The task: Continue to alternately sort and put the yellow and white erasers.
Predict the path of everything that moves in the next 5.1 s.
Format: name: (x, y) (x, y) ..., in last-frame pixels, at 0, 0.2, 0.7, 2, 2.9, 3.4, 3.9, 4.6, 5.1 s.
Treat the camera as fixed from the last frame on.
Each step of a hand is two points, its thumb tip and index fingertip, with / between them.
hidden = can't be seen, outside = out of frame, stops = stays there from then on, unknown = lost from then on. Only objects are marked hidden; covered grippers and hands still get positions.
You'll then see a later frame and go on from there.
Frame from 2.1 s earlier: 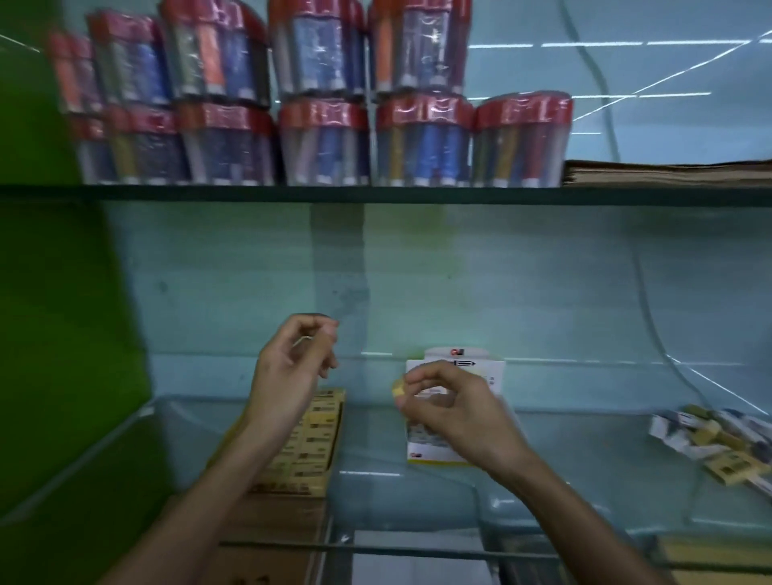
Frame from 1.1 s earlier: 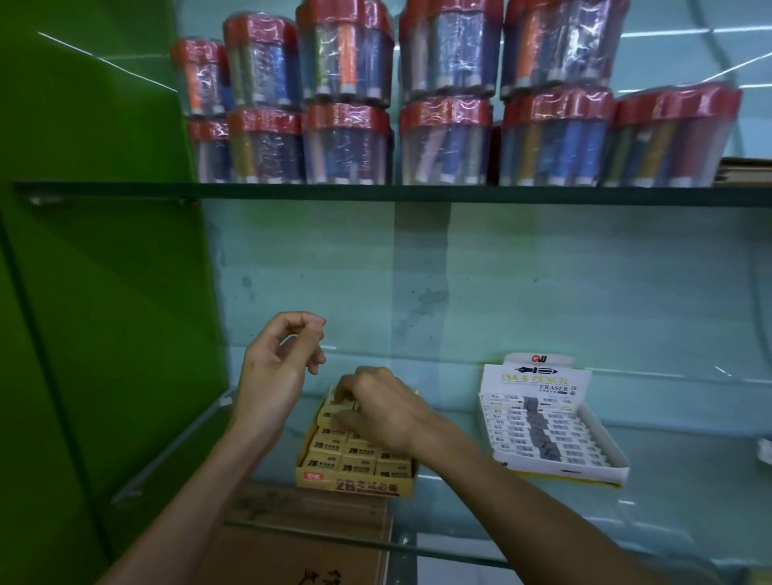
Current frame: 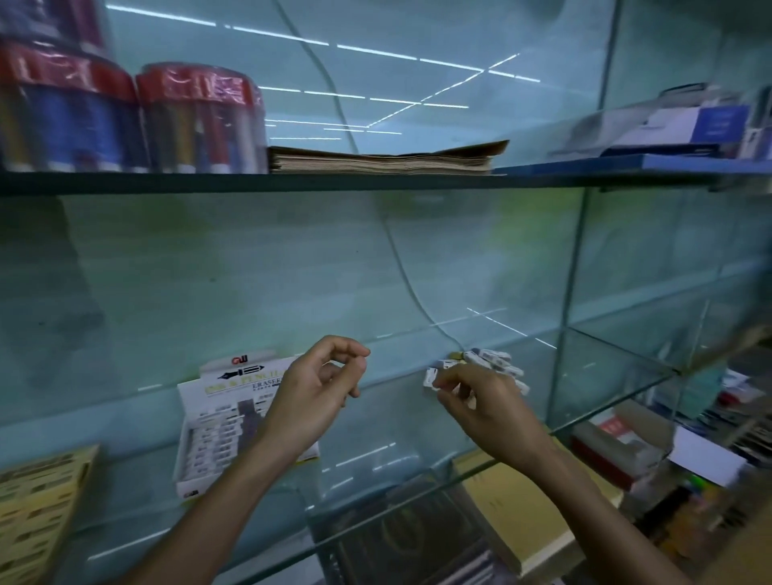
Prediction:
yellow eraser: (463, 391) (467, 389) (436, 369) outside hidden hidden hidden hidden hidden
yellow eraser: hidden hidden hidden hidden hidden hidden (453, 368) (328, 381) (293, 376)
left hand: (360, 360)/(367, 357) (380, 357)/(385, 354) (368, 367)/(372, 361) outside outside/(2, 419) (322, 393)/(330, 392) (389, 378)/(396, 377) (319, 380)/(321, 376) (274, 397)/(271, 361)
right hand: (443, 390)/(434, 389) (474, 394)/(449, 365) (441, 382)/(434, 354) (30, 498)/(24, 484) (128, 471)/(125, 473) (417, 376)/(407, 369) (460, 364)/(453, 360) (341, 384)/(338, 370) (310, 390)/(311, 358)

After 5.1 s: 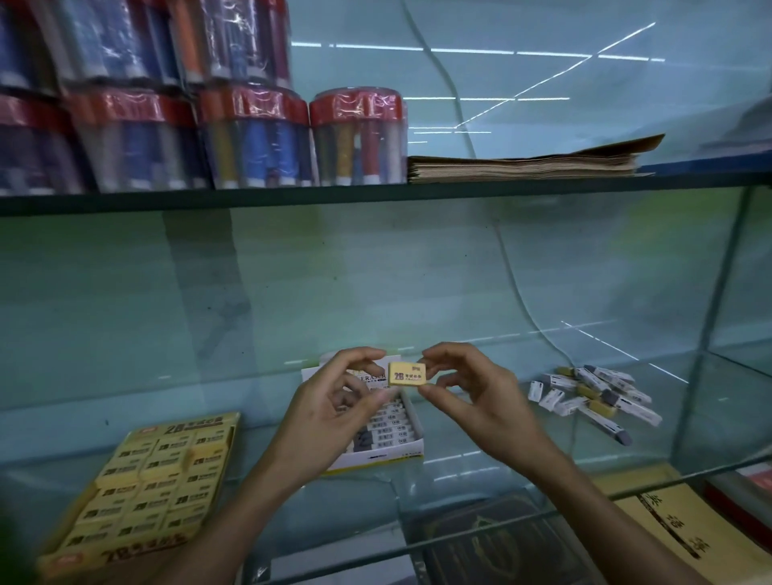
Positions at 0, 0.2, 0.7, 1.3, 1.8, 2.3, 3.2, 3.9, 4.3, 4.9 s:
yellow eraser: (408, 374) (398, 382) (326, 393) hidden hidden hidden hidden hidden hidden hidden
white eraser with grey tip: hidden hidden hidden hidden hidden hidden (553, 365) (375, 381) (327, 377) (345, 362)
left hand: (391, 392)/(389, 358) (379, 394)/(378, 360) (331, 407)/(329, 380) (202, 464)/(206, 443) (209, 452)/(215, 434) (372, 414)/(379, 414) (428, 386)/(437, 386) (348, 391)/(352, 385) (312, 389)/(314, 366) (330, 374)/(337, 360)
right hand: (421, 390)/(424, 359) (414, 395)/(416, 361) (360, 401)/(356, 381) (288, 419)/(278, 410) (303, 417)/(296, 408) (448, 411)/(441, 403) (566, 350)/(555, 367) (404, 379)/(391, 383) (345, 396)/(346, 383) (398, 386)/(395, 378)

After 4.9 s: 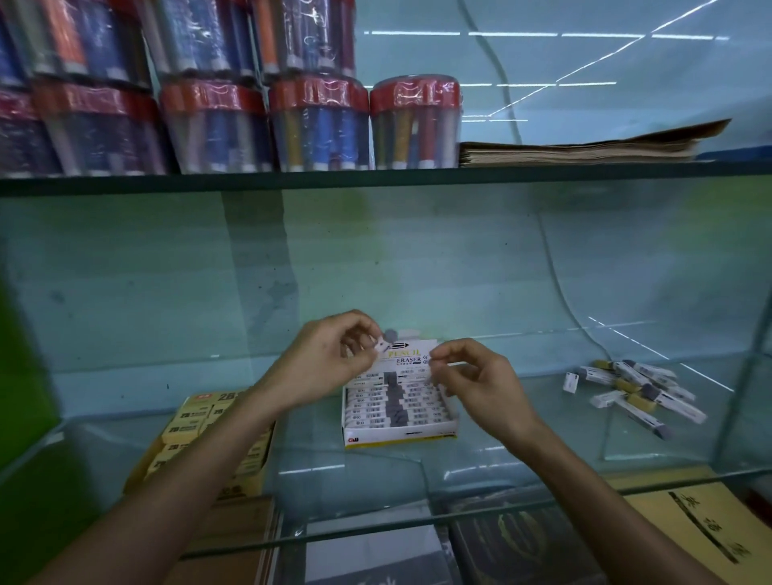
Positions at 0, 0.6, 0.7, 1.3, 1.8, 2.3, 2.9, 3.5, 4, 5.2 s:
white eraser with grey tip: (571, 382) hidden hidden hidden (501, 344) (424, 378) hidden hidden hidden hidden
white eraser with grey tip: (643, 417) (643, 417) (643, 417) (643, 417) (643, 417) (643, 417) (643, 417) (643, 417) hidden (446, 382)
left hand: (371, 353)/(378, 340) (362, 368)/(375, 372) (367, 371)/(378, 373) (429, 386)/(441, 388) (417, 377)/(427, 371) (417, 385)/(419, 373) (347, 369)/(350, 360) (407, 380)/(415, 377) (543, 390)/(551, 387) (431, 382)/(433, 380)
right hand: (434, 368)/(432, 360) (507, 357)/(504, 353) (525, 358)/(522, 353) (569, 378)/(578, 374) (516, 357)/(510, 348) (436, 394)/(434, 382) (414, 375)/(414, 373) (479, 381)/(478, 382) (636, 413)/(652, 405) (458, 392)/(455, 370)

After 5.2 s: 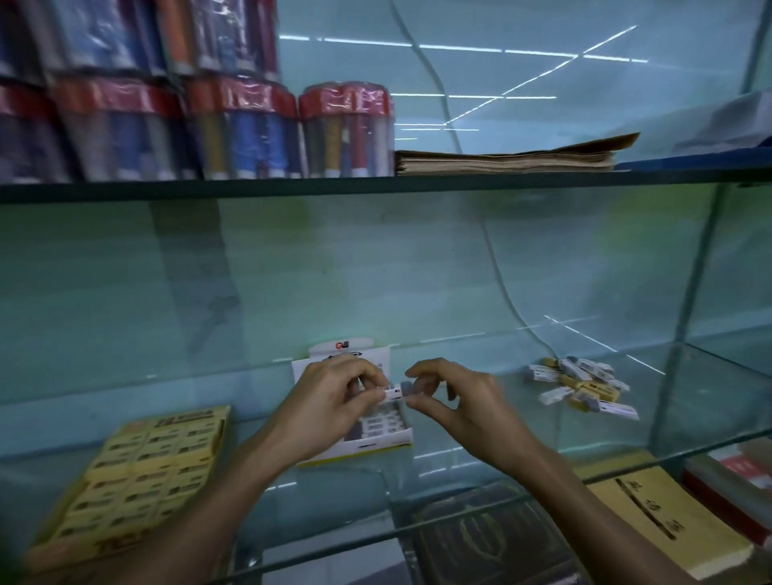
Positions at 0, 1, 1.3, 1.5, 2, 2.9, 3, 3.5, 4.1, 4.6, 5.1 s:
white eraser with grey tip: (613, 409) (613, 409) (613, 409) (613, 409) (614, 405) (457, 386) (434, 389) (353, 394) hidden hidden hidden
left hand: (384, 391)/(385, 390) (357, 390)/(359, 389) (425, 404)/(430, 403) (452, 410)/(458, 411) (515, 425)/(522, 422) (442, 383)/(439, 379) (415, 385)/(417, 380) (331, 388)/(331, 378) (301, 397)/(305, 394) (394, 406)/(403, 406) (542, 400)/(528, 387)
right hand: (410, 400)/(408, 377) (439, 373)/(438, 366) (475, 385)/(474, 378) (521, 393)/(520, 388) (615, 410)/(610, 401) (450, 396)/(447, 383) (426, 397)/(427, 383) (369, 393)/(368, 387) (373, 391)/(367, 384) (458, 397)/(456, 396) (596, 384)/(590, 380)

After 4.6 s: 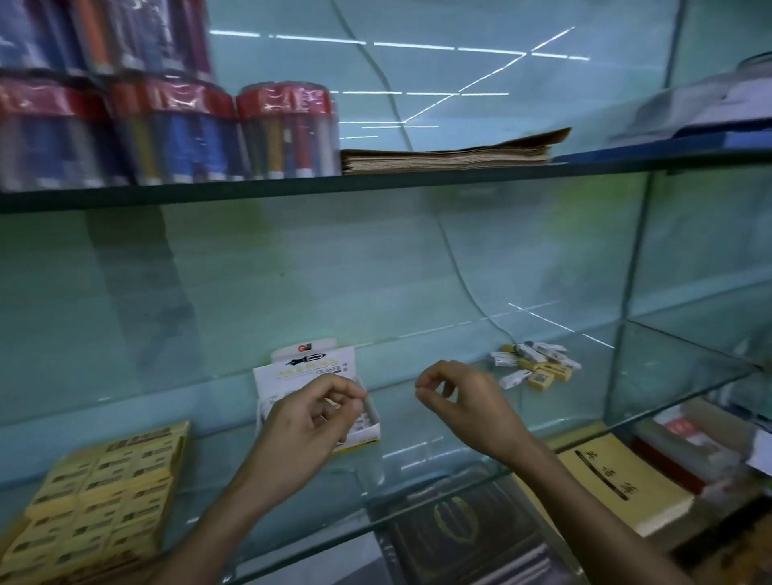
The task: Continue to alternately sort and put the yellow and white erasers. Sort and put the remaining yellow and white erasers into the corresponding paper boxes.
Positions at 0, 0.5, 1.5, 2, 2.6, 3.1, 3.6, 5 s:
white eraser with grey tip: (515, 379) (515, 379) (444, 354) (337, 361) hidden hidden hidden hidden
white eraser with grey tip: hidden hidden hidden (526, 353) (526, 353) (526, 353) (527, 348) (329, 384)
left hand: (357, 404)/(365, 403) (501, 385)/(488, 373) (423, 366)/(432, 373) (332, 369)/(327, 365) (292, 405)/(293, 401) (342, 404)/(344, 410) (445, 407)/(447, 410) (322, 373)/(319, 377)
right hand: (421, 389)/(419, 389) (548, 364)/(543, 361) (467, 345)/(454, 331) (349, 355)/(343, 357) (365, 356)/(359, 355) (417, 375)/(412, 374) (531, 350)/(535, 346) (344, 387)/(344, 373)

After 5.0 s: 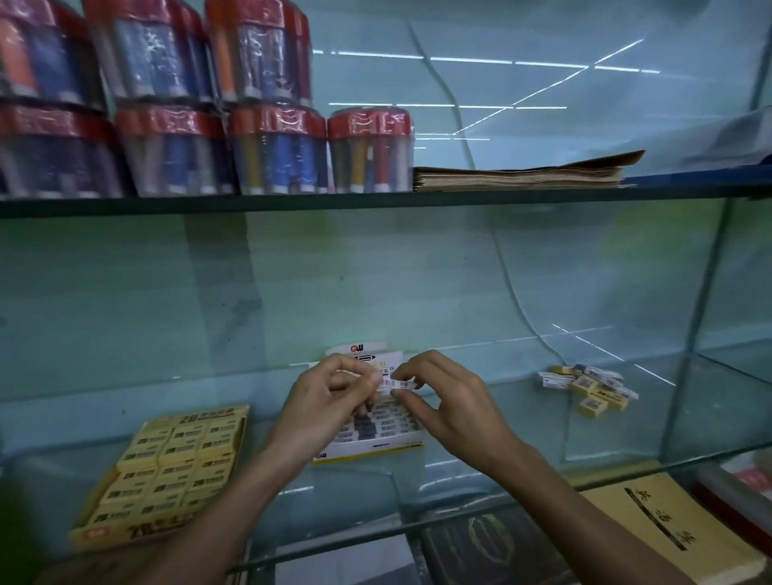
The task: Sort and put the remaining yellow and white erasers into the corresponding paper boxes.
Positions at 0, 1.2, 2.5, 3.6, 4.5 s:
white eraser with grey tip: hidden hidden (482, 360) (329, 368) (356, 394)
left hand: (377, 373)/(374, 377) (395, 386)/(400, 397) (489, 368)/(482, 360) (325, 370)/(328, 344) (341, 404)/(362, 401)
right hand: (397, 388)/(397, 376) (458, 399)/(461, 403) (504, 377)/(503, 366) (415, 362)/(409, 357) (436, 358)/(430, 355)

